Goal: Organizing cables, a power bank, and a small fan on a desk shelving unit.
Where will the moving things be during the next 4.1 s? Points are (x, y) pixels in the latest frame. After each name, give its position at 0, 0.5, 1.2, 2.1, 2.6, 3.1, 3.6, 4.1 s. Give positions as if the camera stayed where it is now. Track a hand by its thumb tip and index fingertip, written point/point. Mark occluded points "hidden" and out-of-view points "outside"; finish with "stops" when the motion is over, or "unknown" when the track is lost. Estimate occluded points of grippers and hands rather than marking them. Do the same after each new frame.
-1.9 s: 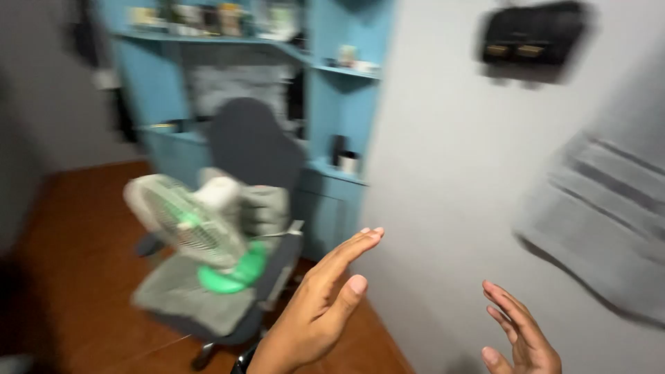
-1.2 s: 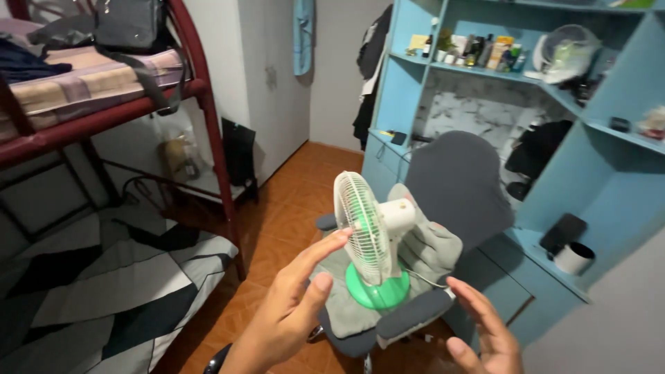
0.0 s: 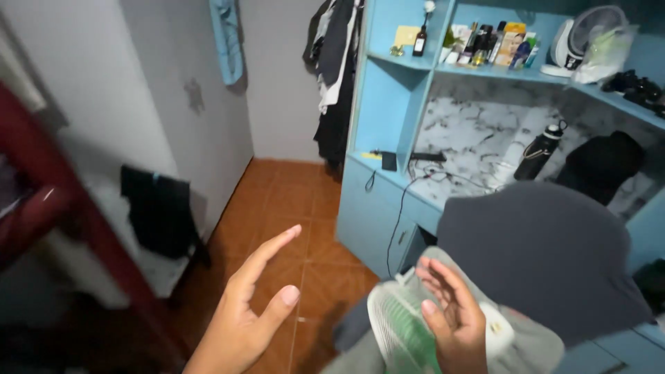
black laptop charger with cable: (396, 229) (396, 229) (396, 229) (396, 229) (396, 229) (413, 215) (433, 200) (458, 180)
left hand: (299, 292)/(294, 235) (298, 149)/(303, 127) (342, 127)/(348, 119) (436, 84)/(445, 78) (444, 113)/(451, 112) (445, 115)/(450, 116) (452, 123)/(456, 125) (457, 124)/(463, 124)
right hand: (424, 304)/(435, 264) (389, 202)/(404, 184) (410, 173)/(426, 163) (466, 133)/(481, 125) (434, 175)/(439, 178) (397, 208)/(403, 204) unknown

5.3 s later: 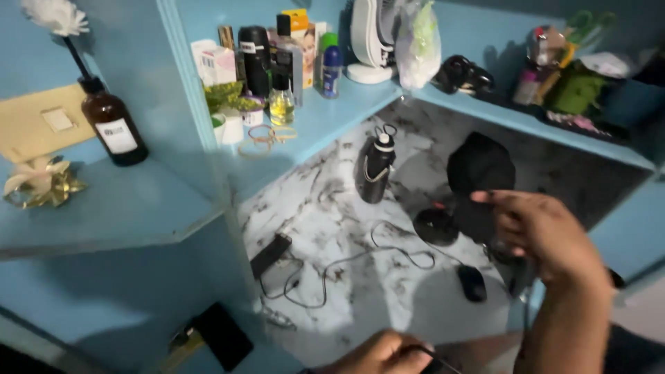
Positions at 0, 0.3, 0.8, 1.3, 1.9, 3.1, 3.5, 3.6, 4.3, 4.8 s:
black laptop charger with cable: (447, 358) outside outside hidden hidden hidden hidden hidden hidden hidden
left hand: (425, 362)/(420, 367) (403, 321)/(400, 335) (412, 267)/(435, 275) outside outside outside outside outside (193, 241)/(227, 255) outside/(361, 316)
right hand: (503, 199)/(479, 202) (487, 288)/(468, 283) (487, 372)/outside outside outside outside outside outside outside outside

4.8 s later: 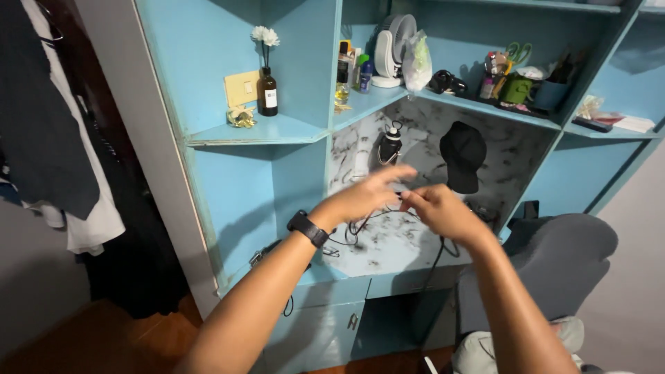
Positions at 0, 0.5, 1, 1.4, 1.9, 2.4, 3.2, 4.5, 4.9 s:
black laptop charger with cable: (400, 203) (402, 213) (385, 257) (394, 251) (390, 216) (348, 218) (379, 262) (348, 220) (358, 279)
left hand: (394, 198)/(406, 169) (408, 194)/(398, 209) (404, 276)/(393, 275) (405, 251)/(403, 265) (384, 125)/(391, 147) (349, 212)/(340, 220) (392, 240)/(388, 245) (330, 124)/(332, 148) (361, 221)/(352, 239)
right hand: (407, 194)/(407, 210) (433, 256)/(415, 252) (409, 227)/(403, 234) (426, 200)/(411, 207) (386, 303)/(369, 310) (412, 256)/(397, 260) (398, 204)/(397, 225) (423, 310)/(420, 312) (405, 245)/(377, 234)

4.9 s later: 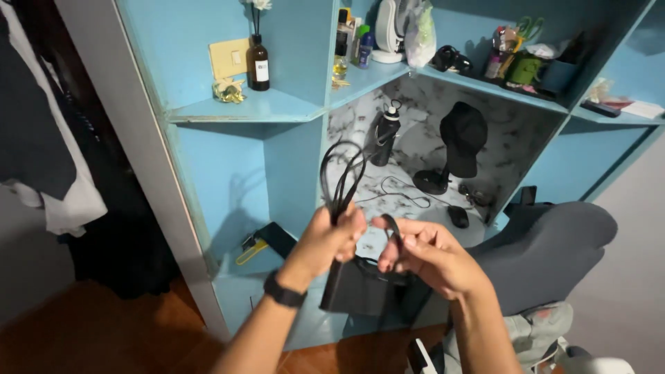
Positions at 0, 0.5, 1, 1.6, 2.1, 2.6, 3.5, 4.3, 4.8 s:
black laptop charger with cable: (355, 272) (346, 241) (334, 240) (354, 250) (349, 218) (305, 228) (353, 272) (425, 267) (429, 289)
left hand: (359, 211)/(349, 229) (387, 273)/(356, 217) (361, 216)/(357, 209) (351, 174)/(347, 187) (337, 116)/(329, 157) (333, 160)/(343, 170) (382, 227)/(376, 236) (421, 210)/(421, 227) (407, 224)/(425, 230)
right hand: (407, 238)/(376, 225) (365, 227)/(363, 236) (375, 245)/(376, 213) (338, 291)/(357, 237) (344, 293)/(349, 299) (443, 231)/(432, 229) (372, 200)/(367, 206) (408, 301)/(434, 241) (423, 317)/(417, 269)

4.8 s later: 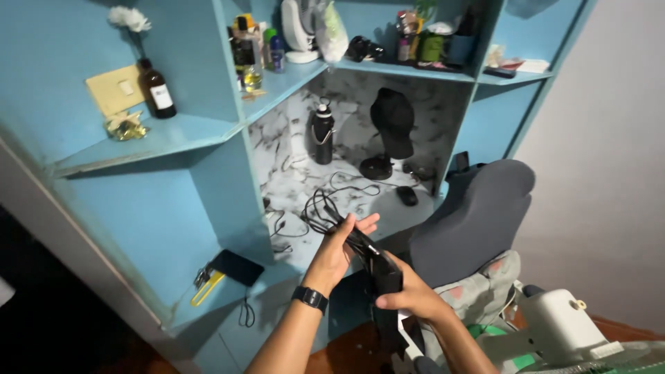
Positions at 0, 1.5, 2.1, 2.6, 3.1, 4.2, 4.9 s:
black laptop charger with cable: (380, 272) (383, 282) (350, 280) (325, 292) (316, 255) (358, 290) (349, 277)
left hand: (346, 216)/(366, 217) (329, 271)/(332, 252) (347, 283)/(346, 260) (312, 274)/(331, 273) (303, 240)/(321, 241) (352, 274)/(355, 260) (325, 260)/(323, 250)
right hand: (380, 302)/(366, 256) (394, 313)/(353, 265) (356, 297)/(331, 244) (314, 248)/(320, 247) (351, 212)/(331, 209) (380, 270)/(352, 285) (362, 265)/(349, 271)

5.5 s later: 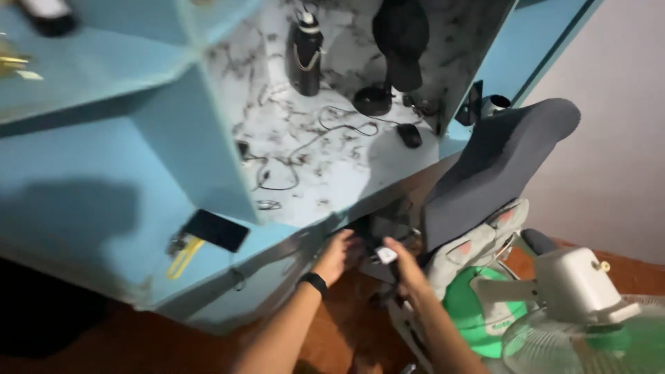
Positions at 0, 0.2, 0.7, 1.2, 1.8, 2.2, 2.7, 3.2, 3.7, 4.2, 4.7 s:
black laptop charger with cable: (378, 249) (371, 238) (392, 205) (398, 210) (382, 226) (379, 231) (381, 252) (392, 252) (380, 241) (330, 253) (314, 259)
light blue desk drawer: (379, 205) (379, 205) (379, 205) (378, 199) (387, 209) (374, 205) (378, 231) (387, 235) (399, 227) stops
left hand: (349, 230)/(357, 239) (350, 231)/(356, 230) (363, 207)/(370, 209) (367, 222)/(369, 223) (369, 244)/(368, 243) (362, 240)/(359, 244) (347, 275)/(350, 275) (355, 277)/(352, 279) (358, 210)/(362, 219) (305, 230)/(322, 234) (284, 240)/(303, 243)
right hand: (391, 241)/(383, 243) (383, 224)/(379, 240) (393, 198)/(401, 202) (390, 209)/(391, 213) (374, 218)/(364, 230) (376, 217)/(366, 231) (373, 235)/(369, 256) (380, 238)/(378, 259) (382, 230)/(371, 242) (325, 244)/(321, 250) (306, 252)/(302, 254)

